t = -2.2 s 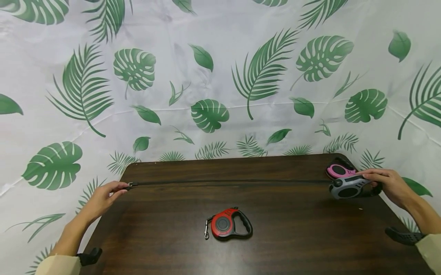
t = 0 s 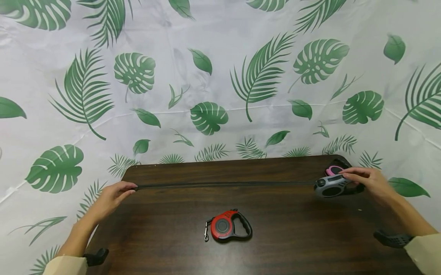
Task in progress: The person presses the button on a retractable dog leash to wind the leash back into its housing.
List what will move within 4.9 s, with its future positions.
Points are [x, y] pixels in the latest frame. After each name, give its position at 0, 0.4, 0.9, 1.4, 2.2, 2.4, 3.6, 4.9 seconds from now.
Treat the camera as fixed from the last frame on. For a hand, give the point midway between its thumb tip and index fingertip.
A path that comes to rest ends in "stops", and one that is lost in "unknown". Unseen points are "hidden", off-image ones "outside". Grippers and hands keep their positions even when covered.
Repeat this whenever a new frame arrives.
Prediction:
gray retractable dog leash: [335, 186] [328, 185] [324, 186] [320, 186] [310, 185] [308, 185] [295, 182] [279, 185]
left hand: [138, 190] [141, 189] [143, 189] [147, 187] [154, 187] [156, 187] [167, 187] [177, 186]
right hand: [344, 174] [338, 174] [332, 175] [328, 177] [319, 176] [317, 176] [305, 174] [289, 177]

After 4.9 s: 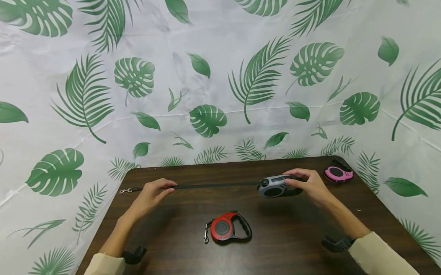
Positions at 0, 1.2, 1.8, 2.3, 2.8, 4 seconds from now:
gray retractable dog leash: [278, 186] [266, 186] [262, 185] [258, 186] [254, 187] [246, 188]
left hand: [177, 188] [186, 188] [191, 187] [195, 186] [200, 186] [213, 186]
right hand: [287, 178] [276, 178] [271, 178] [267, 178] [263, 180] [255, 180]

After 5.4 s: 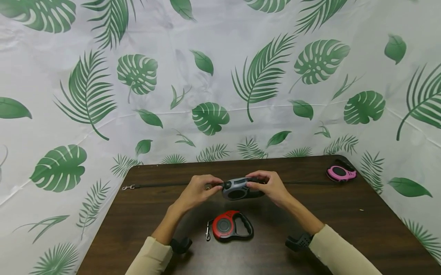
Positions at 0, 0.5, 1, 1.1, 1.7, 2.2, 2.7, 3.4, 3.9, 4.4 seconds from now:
gray retractable dog leash: [240, 189] [241, 189] [238, 189] [235, 189] [219, 191] [219, 192] [218, 195] stops
left hand: [224, 187] [225, 188] [225, 188] [224, 188] [213, 192] [210, 194] [210, 197] [210, 198] [207, 197] [194, 193]
right hand: [249, 181] [248, 182] [244, 181] [242, 181] [228, 186] [229, 189] [226, 198] [226, 204] [230, 200] [246, 193]

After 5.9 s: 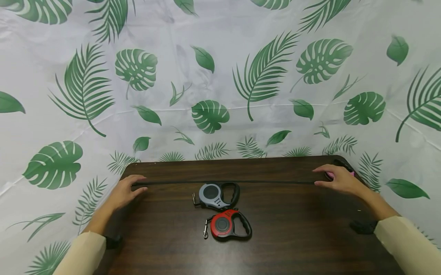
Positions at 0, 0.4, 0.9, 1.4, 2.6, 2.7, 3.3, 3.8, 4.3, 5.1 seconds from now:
left hand: [149, 184] [146, 183] [146, 183] [143, 185] [134, 187] [134, 187] [132, 185] [130, 180] [130, 174] [125, 169]
right hand: [316, 177] [331, 176] [340, 177] [341, 178] [340, 175] [341, 175] [342, 178] [346, 173] [347, 175] [347, 184]

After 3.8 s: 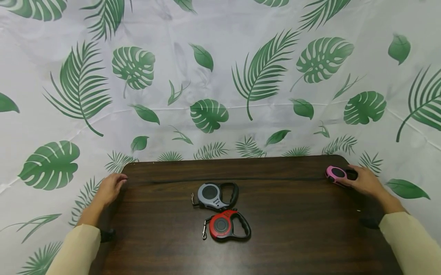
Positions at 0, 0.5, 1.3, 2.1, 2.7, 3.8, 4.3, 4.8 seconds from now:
pink retractable dog leash: [340, 174] [340, 174] [340, 176] [345, 170] [354, 175] [367, 179] stops
left hand: [128, 180] [127, 174] [122, 168] [116, 167] [111, 170] [107, 181] stops
right hand: [346, 172] [347, 175] [347, 183] [353, 171] [360, 170] [378, 170] stops

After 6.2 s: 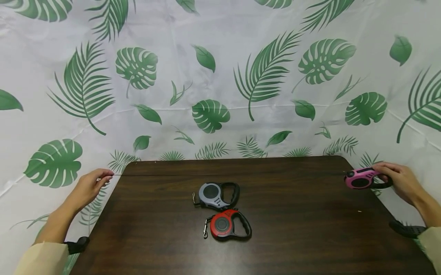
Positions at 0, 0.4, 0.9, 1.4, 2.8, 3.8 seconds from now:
pink retractable dog leash: [365, 179] [363, 180] [356, 177] [350, 177] [331, 175] [316, 176]
left hand: [114, 177] [115, 177] [120, 177] [125, 175] [142, 173] [152, 176]
right hand: [373, 169] [369, 170] [363, 170] [357, 169] [339, 168] [323, 168]

